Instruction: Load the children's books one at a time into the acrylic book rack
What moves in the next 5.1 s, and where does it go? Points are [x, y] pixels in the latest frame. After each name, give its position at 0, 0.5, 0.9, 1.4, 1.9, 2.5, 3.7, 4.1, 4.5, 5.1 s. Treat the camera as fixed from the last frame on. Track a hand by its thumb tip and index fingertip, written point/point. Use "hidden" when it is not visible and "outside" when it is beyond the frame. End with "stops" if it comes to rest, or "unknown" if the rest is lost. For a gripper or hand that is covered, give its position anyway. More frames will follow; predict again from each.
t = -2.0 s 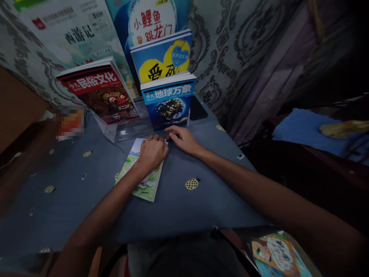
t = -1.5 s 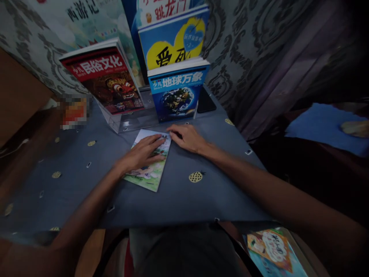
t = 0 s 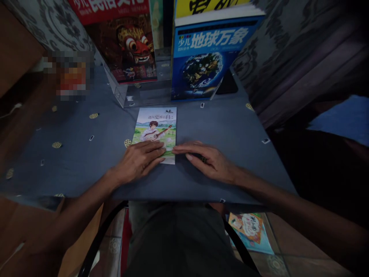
pale blue and green book with guitar-playing boy: [155, 134] [154, 134] [155, 134] [155, 136] [156, 136] [157, 117] [102, 28] [106, 2] [117, 19] [119, 29]
left hand: [163, 159]/[167, 151] [161, 161]/[168, 152] [141, 154]/[146, 138] [141, 127]/[139, 114] [142, 117]/[140, 117] [127, 100]/[139, 100] [66, 35]/[67, 21] [72, 16]/outside [85, 27]/[85, 9] [96, 33]/outside
right hand: [186, 155]/[170, 150] [178, 169]/[165, 167] [173, 167]/[164, 166] [165, 143]/[163, 128] [167, 143]/[163, 128] [178, 110]/[171, 102] [143, 28]/[129, 14] [147, 10]/outside [146, 30]/outside [142, 54]/[145, 28]

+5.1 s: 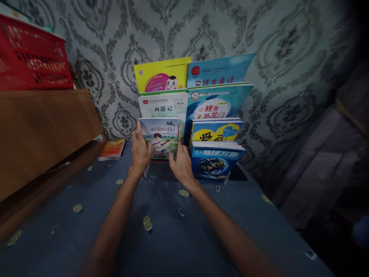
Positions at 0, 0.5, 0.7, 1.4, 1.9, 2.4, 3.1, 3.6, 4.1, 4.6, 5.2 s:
left hand: [148, 141]/[141, 121] [147, 136]/[150, 119] [147, 136]/[152, 120] [146, 139]/[145, 128] [145, 139]/[145, 129] [144, 140]/[145, 128] [115, 164]/[113, 159] [122, 154]/[118, 151] [121, 151]/[118, 152] [116, 158]/[115, 158] [116, 160]/[115, 158]
right hand: [171, 152]/[174, 140] [172, 151]/[174, 139] [171, 151]/[175, 139] [170, 153]/[175, 140] [170, 153]/[177, 140] [171, 152]/[177, 139] [162, 213]/[153, 206] [163, 212]/[153, 209] stops

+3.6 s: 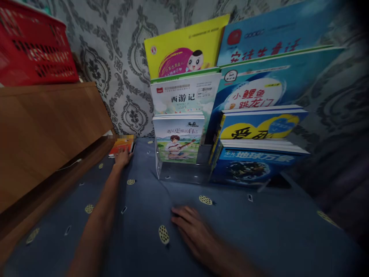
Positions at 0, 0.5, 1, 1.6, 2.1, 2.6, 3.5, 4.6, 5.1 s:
orange and yellow storybook: [122, 146] [122, 146] [119, 152] [119, 152] [120, 164] [124, 170] [142, 239] [162, 259] [161, 255]
left hand: [132, 152]/[127, 148] [131, 149]/[127, 149] [126, 157]/[125, 156] [126, 158]/[125, 155] [128, 173]/[127, 172] [126, 161]/[123, 157] [145, 204]/[151, 191] [185, 121]/[177, 113] [184, 121]/[176, 113]
right hand: [182, 226]/[169, 221] [182, 225]/[168, 219] [182, 226]/[168, 222] [181, 227]/[169, 221] [179, 226]/[169, 222] [177, 227]/[168, 222] [180, 222]/[168, 213] [177, 222]/[170, 219] [177, 222]/[170, 219]

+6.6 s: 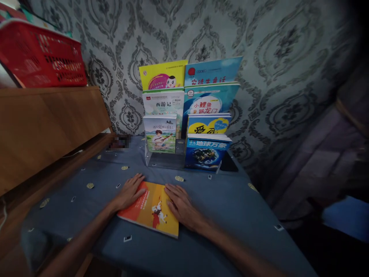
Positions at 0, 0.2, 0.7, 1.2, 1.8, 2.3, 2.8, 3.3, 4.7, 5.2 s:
orange and yellow storybook: [152, 207] [153, 211] [170, 214] [172, 212] [174, 213] [173, 211] [185, 204] [183, 202] [175, 196] [175, 195]
left hand: [145, 188]/[146, 178] [141, 193]/[140, 181] [151, 195]/[155, 183] [160, 178]/[161, 175] [161, 184]/[163, 180] [161, 185]/[165, 181] [173, 203]/[169, 196] [180, 224]/[185, 205] [175, 187]/[177, 180] [191, 186]/[191, 183]
right hand: [169, 202]/[162, 189] [171, 205]/[163, 193] [189, 215]/[183, 201] [192, 231]/[182, 224] [180, 194]/[175, 184] [183, 247]/[171, 227] [208, 234]/[198, 219] [200, 235]/[192, 218] [191, 201]/[182, 195] [206, 184]/[197, 181]

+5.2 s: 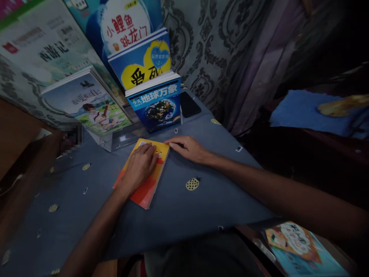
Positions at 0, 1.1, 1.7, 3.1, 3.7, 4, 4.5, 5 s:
orange and yellow storybook: [143, 172] [145, 171] [144, 170] [135, 179] [134, 186] stops
left hand: [156, 153]/[157, 149] [158, 152]/[169, 147] [141, 178]/[154, 172] [143, 196]/[151, 182] [150, 188]/[164, 178] [141, 212]/[161, 204] [125, 200]/[118, 184] [105, 189]/[104, 177]
right hand: [170, 143]/[161, 144] [173, 138]/[165, 139] [166, 156]/[161, 156] [164, 189]/[151, 175] [172, 176]/[157, 171] [170, 177]/[158, 171] [148, 175]/[142, 167] [142, 176]/[138, 168]

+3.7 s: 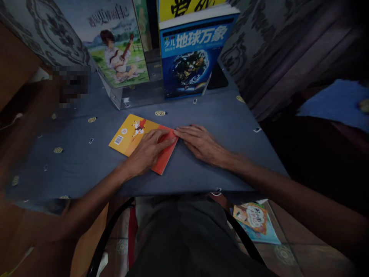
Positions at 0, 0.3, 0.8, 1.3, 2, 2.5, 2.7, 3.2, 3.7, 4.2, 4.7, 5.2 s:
orange and yellow storybook: [145, 142] [145, 142] [146, 143] [145, 145] [145, 150] [147, 120] [160, 137] [161, 126] [161, 122] [160, 124] stops
left hand: [161, 147]/[177, 140] [150, 165]/[172, 160] [135, 154]/[128, 138] [117, 139]/[114, 130] [128, 128]/[120, 133] [140, 137]/[144, 137] [168, 161]/[167, 160] [171, 154]/[173, 139] [170, 150]/[172, 134] [145, 112]/[148, 105] [166, 105]/[174, 99] [167, 102]/[176, 97]
right hand: [184, 141]/[170, 134] [183, 141]/[170, 134] [160, 136]/[154, 128] [154, 136]/[149, 128] [157, 137]/[152, 120] [169, 107]/[165, 105] [175, 123]/[167, 126] [181, 119]/[167, 113] [168, 123]/[159, 118] [166, 124]/[157, 118] [168, 121]/[168, 121] [177, 112]/[172, 110]

